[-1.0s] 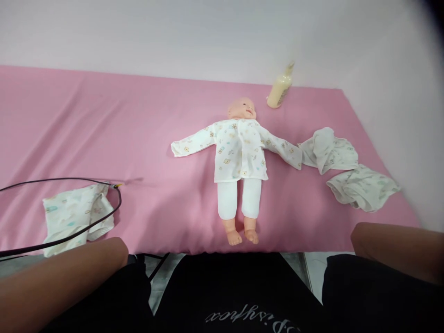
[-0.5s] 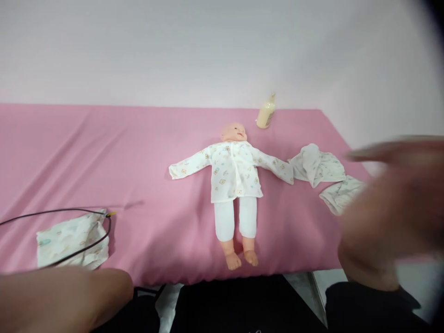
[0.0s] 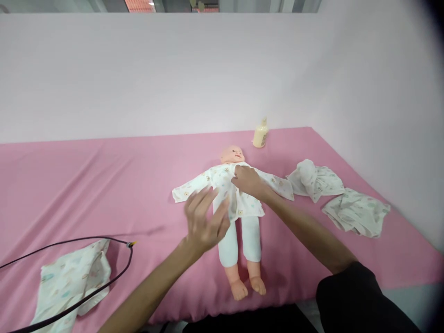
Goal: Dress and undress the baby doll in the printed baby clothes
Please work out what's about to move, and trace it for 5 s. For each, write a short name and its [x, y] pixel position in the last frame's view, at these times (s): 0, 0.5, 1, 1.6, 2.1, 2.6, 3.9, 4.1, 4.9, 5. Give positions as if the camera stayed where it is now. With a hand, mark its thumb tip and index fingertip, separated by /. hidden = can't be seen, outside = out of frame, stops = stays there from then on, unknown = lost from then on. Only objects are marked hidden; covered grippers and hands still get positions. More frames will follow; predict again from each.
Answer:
left hand: [223, 210]/[226, 197] [240, 185]/[232, 177] [229, 183]/[230, 181] [230, 172]/[233, 172] [231, 170]/[232, 172] [231, 171]/[233, 169] [225, 182]/[228, 181] [216, 184]/[220, 182] [220, 181]/[223, 176] [223, 180]/[224, 174]
right hand: [237, 178]/[236, 178] [247, 169]/[247, 171] [236, 170]/[236, 166] [235, 169]/[235, 170] [238, 167]/[245, 167] [238, 172]/[245, 172] [246, 182]/[246, 182] [246, 182]/[245, 181] [243, 182]/[246, 184] [242, 179]/[245, 183]

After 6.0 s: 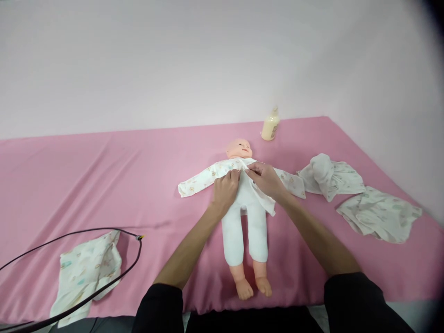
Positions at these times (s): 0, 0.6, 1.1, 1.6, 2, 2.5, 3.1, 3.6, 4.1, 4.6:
left hand: [238, 175]/[236, 177] [235, 176]/[235, 167] [236, 177]/[237, 173] [236, 178]/[237, 178] [236, 179]/[238, 179] [235, 177]/[238, 178] [236, 179]/[240, 182] [236, 173]/[236, 181] [236, 171]/[238, 176] [237, 175]/[238, 182]
right hand: [246, 170]/[245, 174] [246, 172]/[244, 177] [246, 172]/[245, 178] [246, 175]/[243, 182] [245, 176]/[245, 185] [241, 172]/[242, 172] [241, 173]/[239, 174] [240, 176]/[236, 174] [241, 176]/[237, 173] [240, 195]/[240, 185]

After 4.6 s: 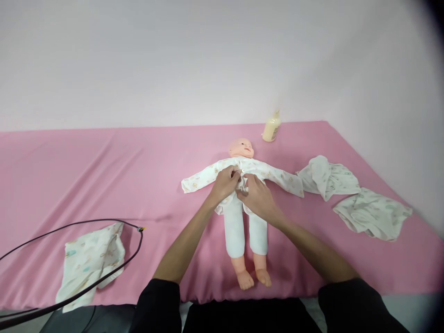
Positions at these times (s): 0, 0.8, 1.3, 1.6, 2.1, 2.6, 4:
left hand: [239, 172]/[240, 178] [237, 184]/[240, 184] [238, 179]/[238, 174] [241, 183]/[242, 178] [243, 185]/[245, 184] [244, 185]/[245, 183] [240, 182]/[246, 185]
right hand: [242, 191]/[242, 182] [247, 181]/[245, 174] [255, 185]/[258, 189] [254, 181]/[256, 185] [251, 184]/[251, 188] [251, 182]/[255, 189] [247, 180]/[237, 175]

